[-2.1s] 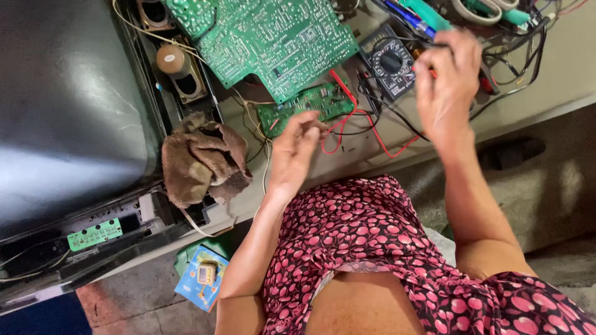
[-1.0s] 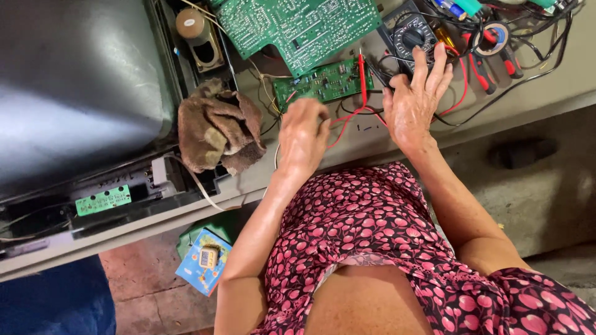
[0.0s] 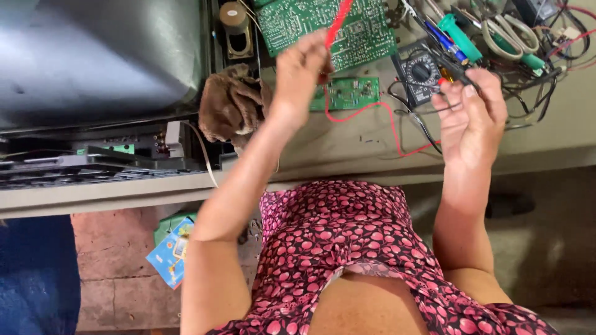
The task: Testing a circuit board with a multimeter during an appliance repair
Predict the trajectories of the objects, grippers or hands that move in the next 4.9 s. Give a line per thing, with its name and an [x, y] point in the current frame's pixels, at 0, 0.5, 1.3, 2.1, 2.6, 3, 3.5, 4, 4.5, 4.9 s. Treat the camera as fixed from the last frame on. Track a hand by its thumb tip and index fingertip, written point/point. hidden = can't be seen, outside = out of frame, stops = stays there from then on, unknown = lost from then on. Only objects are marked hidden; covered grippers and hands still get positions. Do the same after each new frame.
red multimeter probe: [337, 22] outside outside outside outside outside outside outside stops
black multimeter probe: [460, 76] outside outside outside stops
left hand: [320, 49]/[330, 31] outside outside outside outside outside outside outside stops
right hand: [466, 89]/[470, 76] outside outside outside outside outside outside outside stops

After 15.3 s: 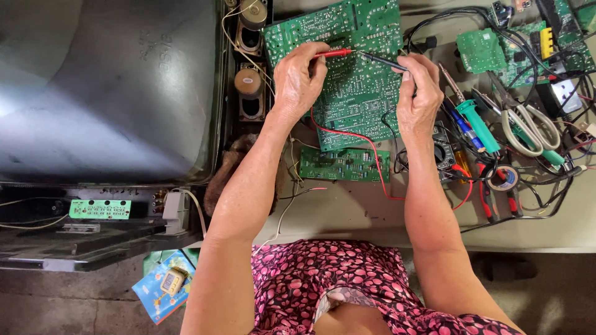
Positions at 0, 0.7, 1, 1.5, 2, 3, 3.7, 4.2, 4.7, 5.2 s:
red multimeter probe: [331, 54] [331, 51] [322, 36] [312, 29] [315, 33] [314, 39] [315, 38] [317, 38] stops
black multimeter probe: [386, 62] [382, 62] [388, 58] [384, 14] [377, 31] [371, 37] [369, 37] [373, 35] stops
left hand: [317, 57]/[327, 49] [317, 56]/[325, 44] [307, 48]/[313, 32] [299, 50]/[303, 27] [303, 46]/[308, 31] [306, 46]/[311, 35] [304, 48]/[310, 36] [306, 48]/[311, 35] [308, 49]/[315, 35] [308, 51]/[316, 38]
right hand: [410, 71]/[400, 60] [407, 76]/[396, 58] [415, 69]/[404, 54] [406, 22]/[399, 11] [400, 39]/[392, 28] [396, 49]/[384, 36] [392, 48]/[383, 37] [396, 46]/[387, 36] stops

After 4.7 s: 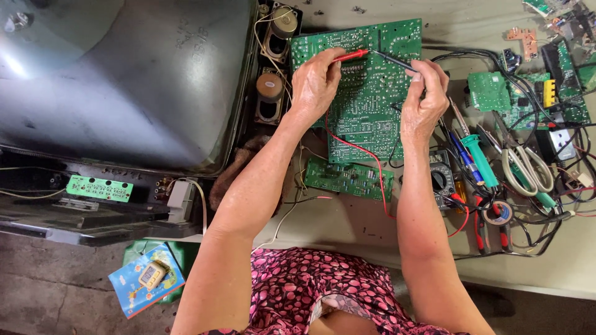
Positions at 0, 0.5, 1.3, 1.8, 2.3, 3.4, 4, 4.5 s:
red multimeter probe: [348, 57] [347, 58] [340, 51] [335, 54] [334, 53] [326, 53] stops
black multimeter probe: [399, 61] [400, 62] [399, 60] [382, 63] [379, 63] [374, 63] stops
left hand: [334, 64]/[343, 53] [334, 66]/[344, 55] [324, 59]/[334, 44] [324, 60]/[331, 51] [321, 59]/[328, 52] [315, 58]/[322, 52] stops
right hand: [421, 76]/[412, 64] [422, 75]/[415, 65] [422, 75]/[413, 63] [401, 78]/[394, 66] [399, 78]/[392, 66] [390, 80]/[385, 67] stops

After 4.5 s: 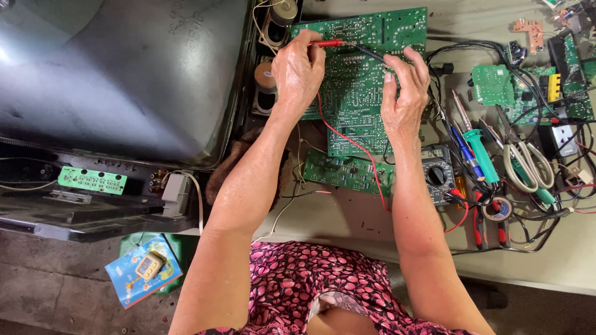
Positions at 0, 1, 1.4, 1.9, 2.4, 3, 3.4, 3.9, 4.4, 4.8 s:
red multimeter probe: [323, 44] [321, 43] [325, 45] [327, 47] [331, 49] [334, 53] stops
black multimeter probe: [374, 55] [369, 56] [380, 55] [378, 57] [389, 63] [386, 64] [390, 62] stops
left hand: [312, 47]/[320, 42] [310, 47]/[316, 42] [314, 48]/[322, 44] [316, 49]/[322, 45] [318, 51]/[326, 47] [320, 54]/[328, 52] stops
right hand: [392, 75]/[386, 60] [384, 77]/[380, 61] [397, 72]/[393, 58] [393, 74]/[389, 62] [407, 71]/[402, 61] [407, 71]/[400, 62] [411, 71]/[403, 63] stops

